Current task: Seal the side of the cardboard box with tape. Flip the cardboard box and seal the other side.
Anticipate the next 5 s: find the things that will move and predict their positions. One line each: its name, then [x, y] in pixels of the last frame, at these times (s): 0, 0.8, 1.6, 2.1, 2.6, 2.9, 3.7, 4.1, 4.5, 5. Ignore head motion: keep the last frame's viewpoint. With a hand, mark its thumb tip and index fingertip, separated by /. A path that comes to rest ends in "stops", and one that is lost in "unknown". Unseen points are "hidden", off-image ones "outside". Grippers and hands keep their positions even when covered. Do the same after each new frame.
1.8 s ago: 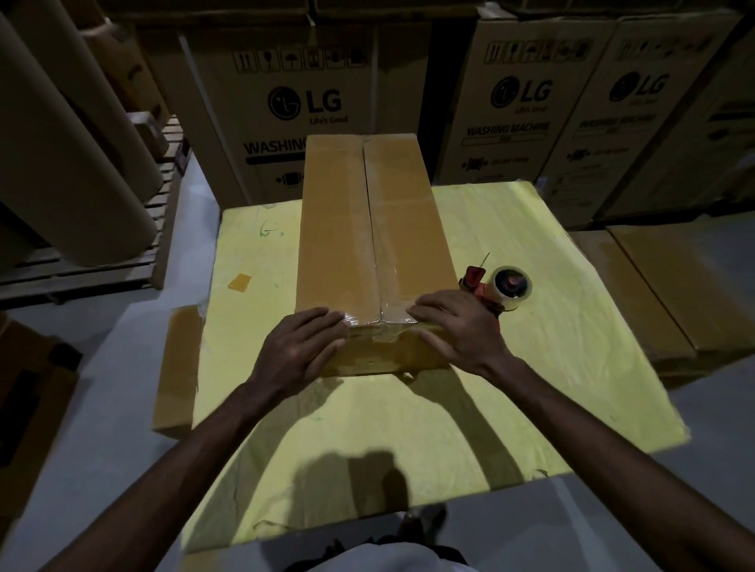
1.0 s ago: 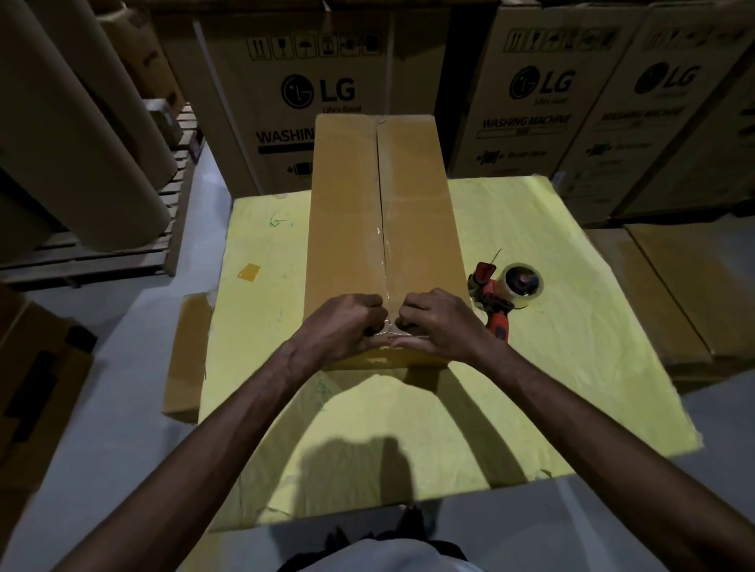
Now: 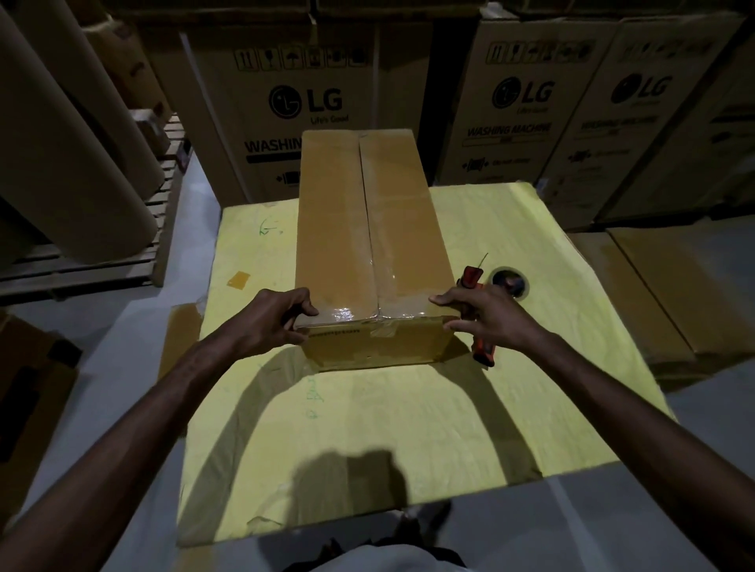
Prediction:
brown cardboard box: [369, 245] [368, 249] [503, 176] [404, 244] [340, 284] [331, 287] [309, 273] [354, 240] [356, 235] [367, 235]
left hand: [308, 339]/[310, 318] [339, 268]/[318, 266] [470, 282]/[422, 247] [299, 295]/[287, 227] [245, 248]/[245, 218] [236, 252]/[210, 228] [389, 268]/[339, 289] [337, 249]/[282, 235] [307, 282]/[293, 280] [303, 269]/[288, 271]
right hand: [444, 326]/[432, 293] [401, 273]/[433, 269] [582, 306]/[606, 269] [409, 383]/[425, 348] [249, 340]/[295, 345] [374, 302]/[377, 303] [447, 213]/[443, 237] [393, 297]/[397, 306] [445, 243]/[463, 240] [450, 273]/[443, 278]

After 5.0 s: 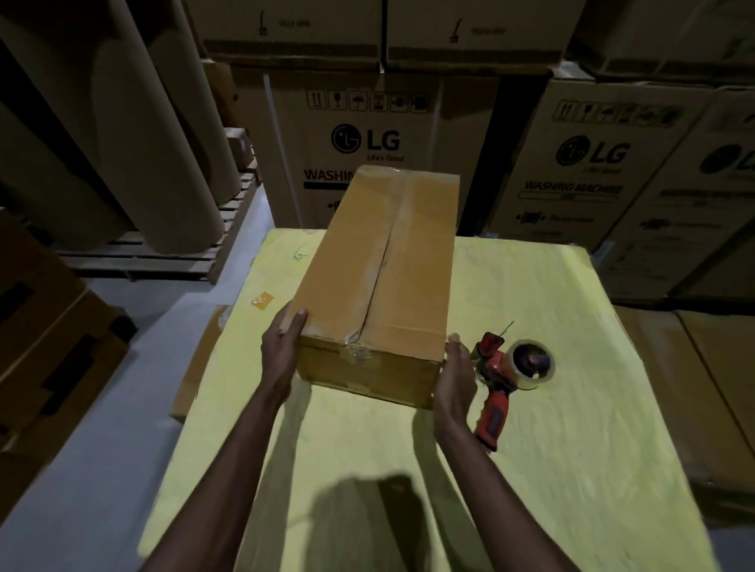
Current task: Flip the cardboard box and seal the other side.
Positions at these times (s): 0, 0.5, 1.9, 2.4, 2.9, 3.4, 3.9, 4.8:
red tape dispenser with tape roll: [505, 376] [506, 371] [544, 372] [504, 368] [382, 322] [314, 300] [318, 283] [344, 304]
left hand: [306, 307]/[296, 304] [334, 398]/[341, 393] [502, 420]/[505, 419] [393, 419]/[405, 423] [304, 352]/[306, 355] [271, 313]/[274, 319] [264, 318]/[273, 318] [275, 317]/[264, 330]
right hand: [455, 339]/[450, 340] [479, 397]/[497, 412] [529, 437]/[555, 429] [521, 431]/[542, 399] [410, 360]/[430, 326] [356, 322]/[357, 298] [366, 301]/[361, 278] [391, 320]/[386, 297]

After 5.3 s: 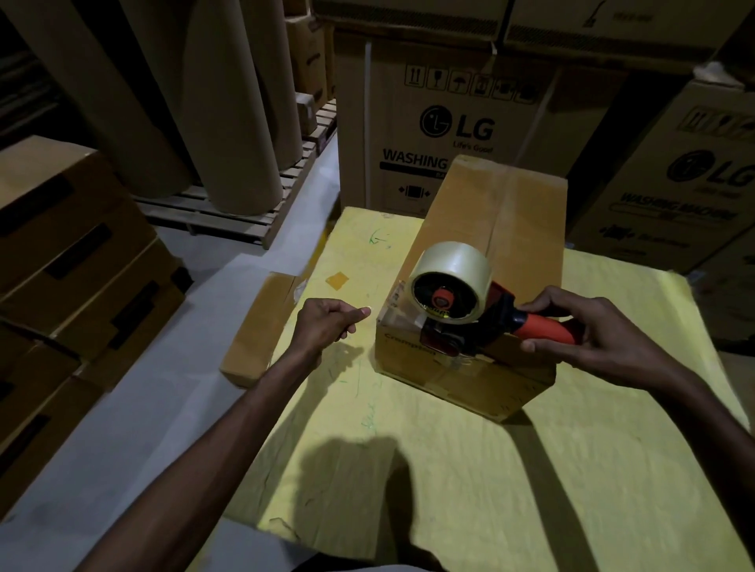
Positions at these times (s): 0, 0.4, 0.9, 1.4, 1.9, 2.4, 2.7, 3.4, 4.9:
red tape dispenser with tape roll: [466, 309] [462, 317] [466, 317] [470, 325] [549, 344] [541, 352] [550, 352] [620, 381] [583, 420]
left hand: [368, 310]/[357, 322] [377, 312]/[357, 316] [388, 306]/[387, 311] [385, 312]/[383, 332] [389, 306]/[381, 313] [499, 400]/[483, 354] [465, 372]/[486, 341] [463, 369]/[500, 335] [526, 391]/[512, 344]
right hand: [527, 345]/[522, 315] [526, 351]/[517, 321] [526, 349]/[518, 319] [537, 355]/[515, 322] [622, 380]/[606, 350] [609, 393]/[596, 357] [617, 399]/[605, 364] [697, 435]/[687, 399] [571, 460]/[569, 447]

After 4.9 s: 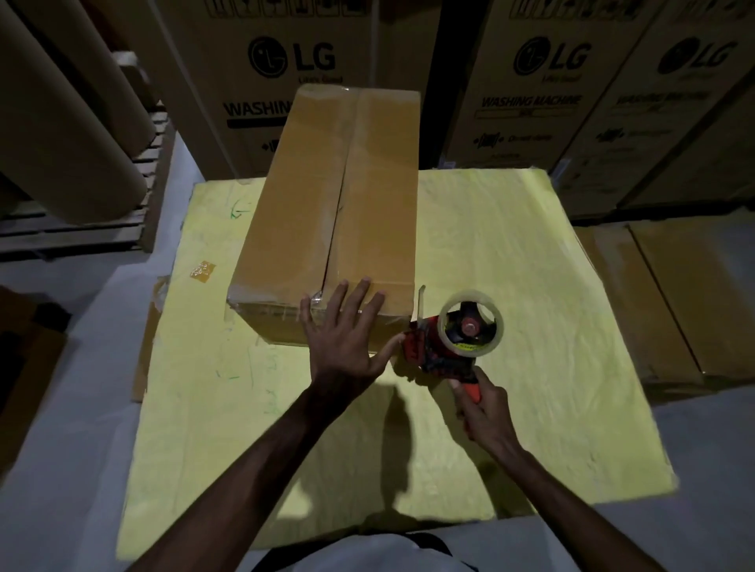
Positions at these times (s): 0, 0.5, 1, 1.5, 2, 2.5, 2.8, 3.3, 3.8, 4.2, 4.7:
red tape dispenser with tape roll: [454, 343] [483, 365] [472, 358] [450, 357] [478, 350] [476, 341] [461, 347] stops
left hand: [397, 334]/[374, 292] [397, 329]/[380, 281] [409, 322]/[379, 282] [399, 325]/[380, 285] [398, 327]/[383, 285] [355, 349]/[356, 292] [176, 327]/[209, 273] [237, 314]/[246, 280] [255, 315]/[240, 283] [243, 299]/[247, 271] [269, 325]/[279, 289]
right hand: [451, 383]/[454, 368] [489, 399]/[496, 385] [494, 388]/[505, 374] [463, 397]/[474, 369] [480, 380]/[479, 403] [458, 361]/[451, 378] [456, 328]/[462, 295] [419, 321]/[408, 286] [394, 327]/[392, 277] [387, 315]/[404, 282] [397, 322]/[384, 291]

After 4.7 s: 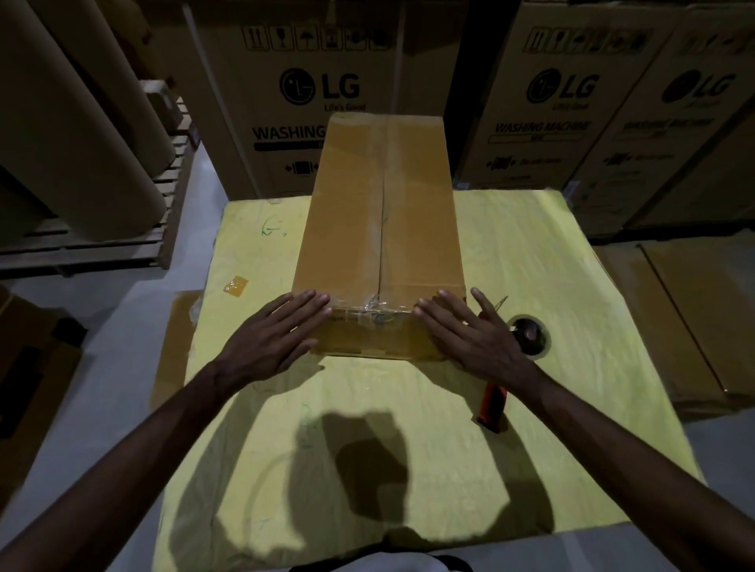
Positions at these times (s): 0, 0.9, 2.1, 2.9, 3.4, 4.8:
brown cardboard box: [382, 233] [382, 233] [382, 233] [375, 221] [376, 221] outside
left hand: [314, 336]/[324, 301] [374, 354]/[379, 304] [317, 307]/[312, 269] [269, 226]/[312, 251] [308, 260]/[277, 264] outside
right hand: [435, 334]/[424, 303] [412, 352]/[409, 310] [438, 310]/[453, 278] [434, 237]/[431, 249] [417, 297]/[449, 252] outside

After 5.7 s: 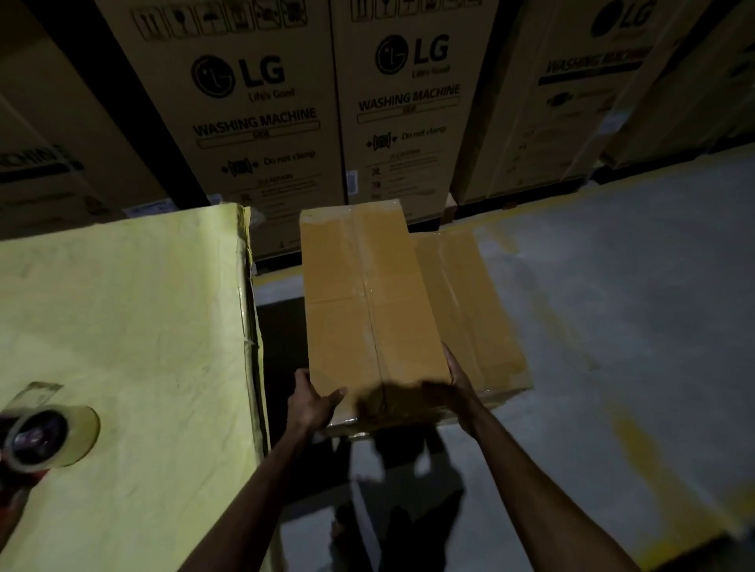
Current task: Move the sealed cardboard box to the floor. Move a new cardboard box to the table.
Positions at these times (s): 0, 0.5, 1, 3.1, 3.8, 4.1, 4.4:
brown cardboard box: [368, 313] [369, 327] [286, 397] hidden hidden hidden hidden
left hand: [345, 389]/[315, 376] [337, 390]/[304, 363] outside outside outside outside outside
right hand: [417, 385]/[435, 347] [392, 362]/[423, 322] outside/[25, 460] outside outside outside outside

